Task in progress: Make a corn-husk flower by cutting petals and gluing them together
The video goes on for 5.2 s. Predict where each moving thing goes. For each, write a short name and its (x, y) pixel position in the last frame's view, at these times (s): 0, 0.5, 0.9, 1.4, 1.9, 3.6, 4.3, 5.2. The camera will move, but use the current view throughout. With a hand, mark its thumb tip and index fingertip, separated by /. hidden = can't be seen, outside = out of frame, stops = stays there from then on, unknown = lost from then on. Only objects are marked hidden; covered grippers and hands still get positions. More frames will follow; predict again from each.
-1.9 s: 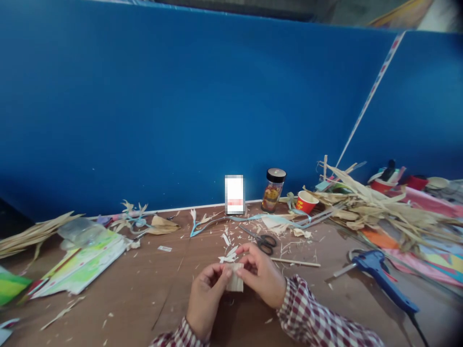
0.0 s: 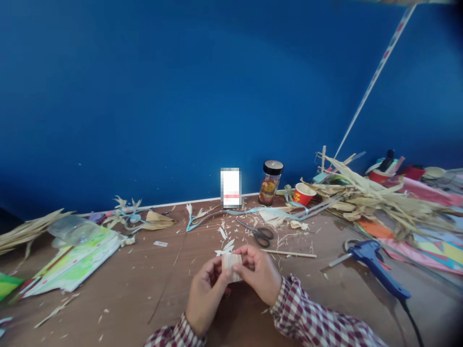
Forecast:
small square cream corn-husk piece: (231, 267) (232, 266) (234, 270) (227, 271) (235, 262) (257, 218) stops
long curled pale-green corn husk: (287, 192) (287, 192) (287, 192) (287, 192) (287, 192) (290, 184) (288, 188) (299, 187)
left hand: (229, 268)/(231, 260) (225, 267)/(227, 270) (227, 269)/(229, 269) (233, 273)/(233, 264) (230, 270)/(232, 275) (234, 272)/(234, 270) stops
right hand: (233, 266)/(232, 257) (238, 259)/(233, 253) (237, 259)/(236, 254) (234, 265)/(232, 258) (243, 252)/(238, 249) (283, 186)/(284, 182) (289, 191)/(292, 192) (297, 180)/(294, 179)

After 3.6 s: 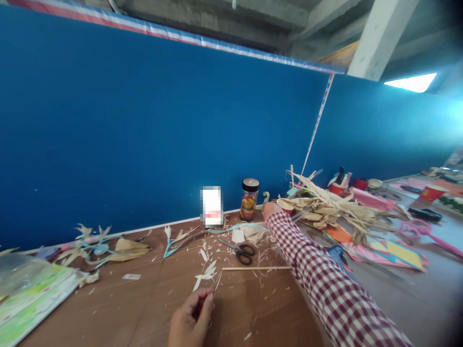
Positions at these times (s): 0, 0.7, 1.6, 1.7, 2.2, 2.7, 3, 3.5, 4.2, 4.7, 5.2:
long curled pale-green corn husk: (266, 200) (265, 204) (274, 202) (281, 195) (264, 188) (200, 286) (212, 296) (200, 291) (192, 293) (192, 281) (207, 272)
left hand: (215, 297)/(216, 295) (216, 299)/(216, 294) (215, 300)/(218, 297) (216, 301)/(218, 298) (217, 301)/(219, 298) (208, 293)/(209, 284) (206, 297)/(204, 288) (198, 291)/(200, 283) (190, 285)/(189, 281) (171, 281)/(176, 279) (172, 288)/(176, 284)
right hand: (260, 202)/(262, 198) (267, 207)/(270, 207) (272, 195)/(270, 195) (269, 195)/(268, 195) (267, 188)/(264, 187) (209, 292)/(205, 292) (219, 282)/(213, 290) (209, 298)/(211, 306) (205, 307)/(211, 311) (220, 276)/(218, 278) (241, 254)/(236, 255)

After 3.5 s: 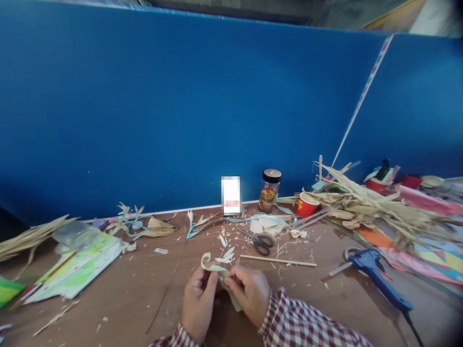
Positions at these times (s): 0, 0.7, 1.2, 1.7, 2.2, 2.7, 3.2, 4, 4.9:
long curled pale-green corn husk: (221, 274) (214, 277) (215, 266) (228, 260) (233, 286) (222, 287) (233, 333) (239, 286) (237, 280)
left hand: (217, 273)/(219, 266) (210, 266)/(209, 263) (193, 260)/(197, 259) (194, 267)/(197, 263) (196, 304)/(204, 301) (178, 316)/(186, 308) (234, 294)/(230, 272) (229, 271)/(228, 266) (240, 286)/(238, 263)
right hand: (227, 281)/(229, 288) (224, 288)/(229, 293) (238, 263)/(236, 264) (260, 244)/(254, 245) (256, 251)/(249, 255) (255, 249)/(247, 254) (240, 273)/(235, 270) (238, 267)/(237, 269) (239, 268)/(239, 268)

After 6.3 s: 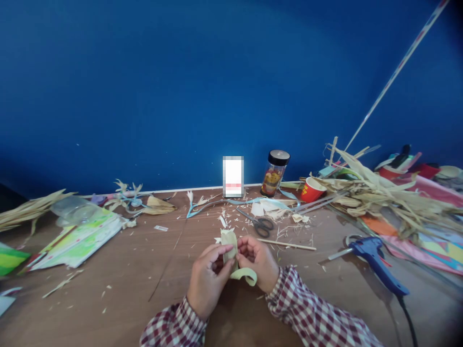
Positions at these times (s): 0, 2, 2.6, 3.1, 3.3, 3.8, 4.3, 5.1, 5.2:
long curled pale-green corn husk: (233, 256) (323, 171) hidden hidden hidden hidden hidden hidden hidden
thin pale-green corn-husk strip: hidden hidden (230, 275) (231, 269) (232, 266) (234, 269) (235, 267) (230, 262) (230, 263)
left hand: (234, 260)/(236, 248) (332, 174)/(319, 171) (241, 268)/(241, 243) (227, 265)/(234, 268) (227, 268)/(236, 273) (231, 273)/(230, 277) (231, 269)/(235, 279) (218, 260)/(220, 263) (221, 261)/(224, 267)
right hand: (237, 256)/(236, 249) (232, 267)/(229, 263) (235, 269)/(231, 262) (236, 257)/(232, 253) (237, 256)/(232, 256) (236, 257)/(231, 257) (237, 255)/(234, 256) (232, 268)/(235, 264) (234, 260)/(236, 265)

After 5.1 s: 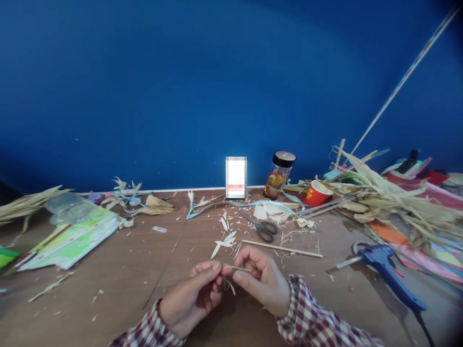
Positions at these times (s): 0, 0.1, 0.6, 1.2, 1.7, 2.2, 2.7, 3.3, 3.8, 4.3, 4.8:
thin pale-green corn-husk strip: (233, 269) (233, 269) (232, 274) (233, 277) (234, 279) (236, 270) (234, 270) (233, 264) (233, 263) (231, 266) (233, 267)
left hand: (220, 266)/(222, 269) (224, 268)/(226, 273) (229, 285)/(231, 293) (231, 288)/(231, 291) (234, 293)/(234, 294) (230, 279)/(234, 288) (234, 285)/(228, 289) (228, 271)/(234, 266) (225, 275)/(235, 264) (224, 276)/(231, 268) (227, 280)/(232, 272)
right hand: (235, 275)/(238, 271) (237, 267)/(239, 272) (237, 268)/(237, 272) (238, 269)/(238, 276) (238, 271)/(238, 277) (243, 260)/(244, 266) (243, 259)/(243, 264) (236, 262)/(236, 272) (232, 264)/(232, 271) (232, 267)/(232, 275) (233, 269)/(233, 275)

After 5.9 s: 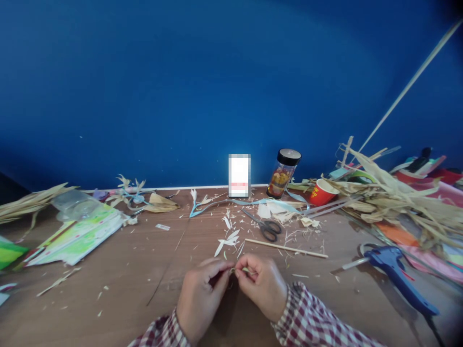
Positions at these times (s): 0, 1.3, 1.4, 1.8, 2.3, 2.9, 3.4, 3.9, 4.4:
left hand: (230, 272)/(238, 266) (233, 269)/(228, 262) (233, 269)/(229, 273) (234, 271)/(238, 269) (231, 274)/(234, 278) (232, 273)/(232, 280) (224, 261)/(217, 246) (230, 271)/(235, 277) (230, 271)/(232, 263)
right hand: (239, 271)/(237, 278) (237, 271)/(236, 274) (237, 270)/(237, 274) (237, 268)/(237, 274) (237, 269)/(238, 275) (238, 266)/(239, 272) (238, 268)/(239, 275) (239, 265)/(238, 271) (243, 259)/(240, 264)

